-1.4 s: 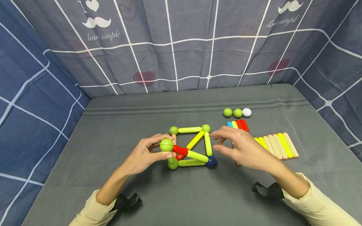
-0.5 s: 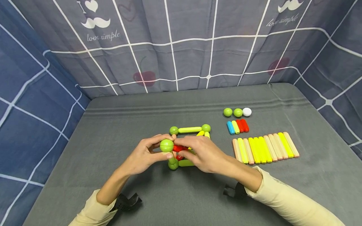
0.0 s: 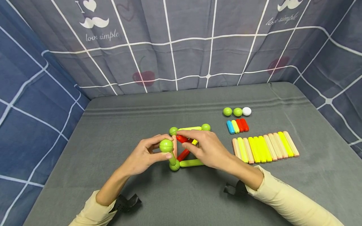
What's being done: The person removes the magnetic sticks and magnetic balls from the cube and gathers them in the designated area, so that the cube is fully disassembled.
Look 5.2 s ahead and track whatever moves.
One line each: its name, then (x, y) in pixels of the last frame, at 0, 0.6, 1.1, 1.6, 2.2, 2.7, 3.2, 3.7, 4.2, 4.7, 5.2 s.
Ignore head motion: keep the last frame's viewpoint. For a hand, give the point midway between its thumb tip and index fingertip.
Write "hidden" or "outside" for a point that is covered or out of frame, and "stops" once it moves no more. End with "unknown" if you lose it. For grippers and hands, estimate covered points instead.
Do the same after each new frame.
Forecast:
short red magnetic stick: (182, 139) (187, 134) (193, 131) (215, 129) (251, 121) (250, 123) stops
long light green magnetic stick: (193, 145) (201, 152) (201, 152) (201, 152) (201, 152) (201, 152) (201, 152) (201, 152) (203, 152) (205, 149) (215, 143)
right hand: (177, 141) (182, 137) (188, 134) (212, 130) (249, 118) (248, 121) (249, 120) (231, 132) (203, 158) (205, 156) (213, 154)

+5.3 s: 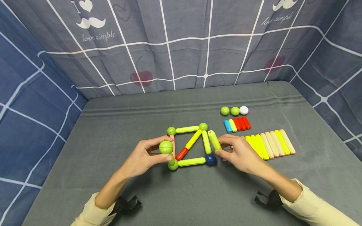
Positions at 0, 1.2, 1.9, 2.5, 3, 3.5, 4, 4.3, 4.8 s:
long light green magnetic stick: (215, 141) (280, 137) (294, 140) stops
green magnetic ball: (166, 148) (165, 147) (165, 147) (166, 148) (167, 148) (167, 148) (168, 148) (170, 150) (178, 143)
left hand: (171, 151) (170, 150) (170, 149) (170, 156) (172, 158) stops
right hand: (214, 152) (279, 132) (293, 134) (295, 131) (257, 132) (187, 146) (163, 151) (166, 152) (173, 144)

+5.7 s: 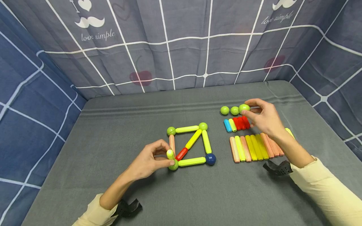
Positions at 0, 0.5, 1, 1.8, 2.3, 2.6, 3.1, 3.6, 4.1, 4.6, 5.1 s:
green magnetic ball: (244, 109) (253, 107) stops
long light green magnetic stick: (171, 156) (171, 155) (171, 156) (171, 156) (171, 157) (179, 157) (187, 156) (195, 155) (212, 147) (218, 146) (220, 151)
left hand: (172, 160) (175, 159) (173, 169) (174, 168) (176, 161) stops
right hand: (243, 108) (253, 105) (251, 107) (202, 126) (167, 160) (178, 162) (188, 159) (196, 157) (214, 144) (217, 141) (219, 144)

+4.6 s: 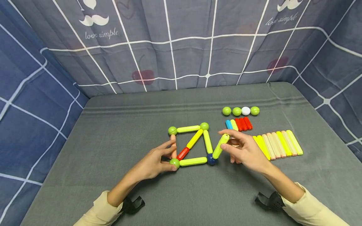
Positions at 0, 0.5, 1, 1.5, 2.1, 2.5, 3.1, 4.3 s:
long light green magnetic stick: (221, 146) (222, 152) (250, 145) (303, 140) (300, 142) (300, 142) (298, 140) (298, 140)
right hand: (220, 142) (221, 145) (252, 137) (301, 130) (301, 134) (301, 135) (258, 138) (207, 162)

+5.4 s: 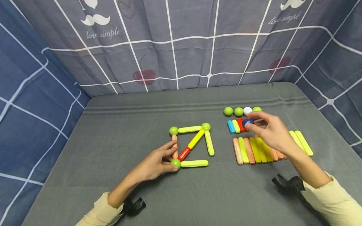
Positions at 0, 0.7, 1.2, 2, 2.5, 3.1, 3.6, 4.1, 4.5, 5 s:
dark blue magnetic ball: (248, 123) (267, 110) stops
long light green magnetic stick: (210, 143) (210, 143) (210, 143) (209, 143) (210, 145) (247, 136) (308, 134) (308, 141) stops
right hand: (246, 122) (268, 108) (266, 105) (204, 139) (206, 140) (241, 130) (308, 125) (309, 134) (310, 132) (259, 138)

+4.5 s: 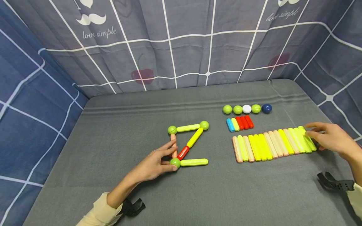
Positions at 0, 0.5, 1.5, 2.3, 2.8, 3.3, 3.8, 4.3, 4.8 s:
long light green magnetic stick: (194, 162) (194, 162) (191, 167) (220, 150) (231, 147) stops
triangle of magnetic sticks and green balls: (184, 139) (184, 140) (184, 139) (184, 139) (184, 139) (183, 141) (188, 147) (188, 148) (182, 151)
left hand: (176, 159) (176, 159) (176, 159) (177, 160) (177, 160) (180, 164) (181, 161) (175, 156) (174, 167)
right hand: (309, 129) (258, 136) (188, 169) (214, 148) (227, 143) (223, 144) (193, 158) (187, 168) (198, 164)

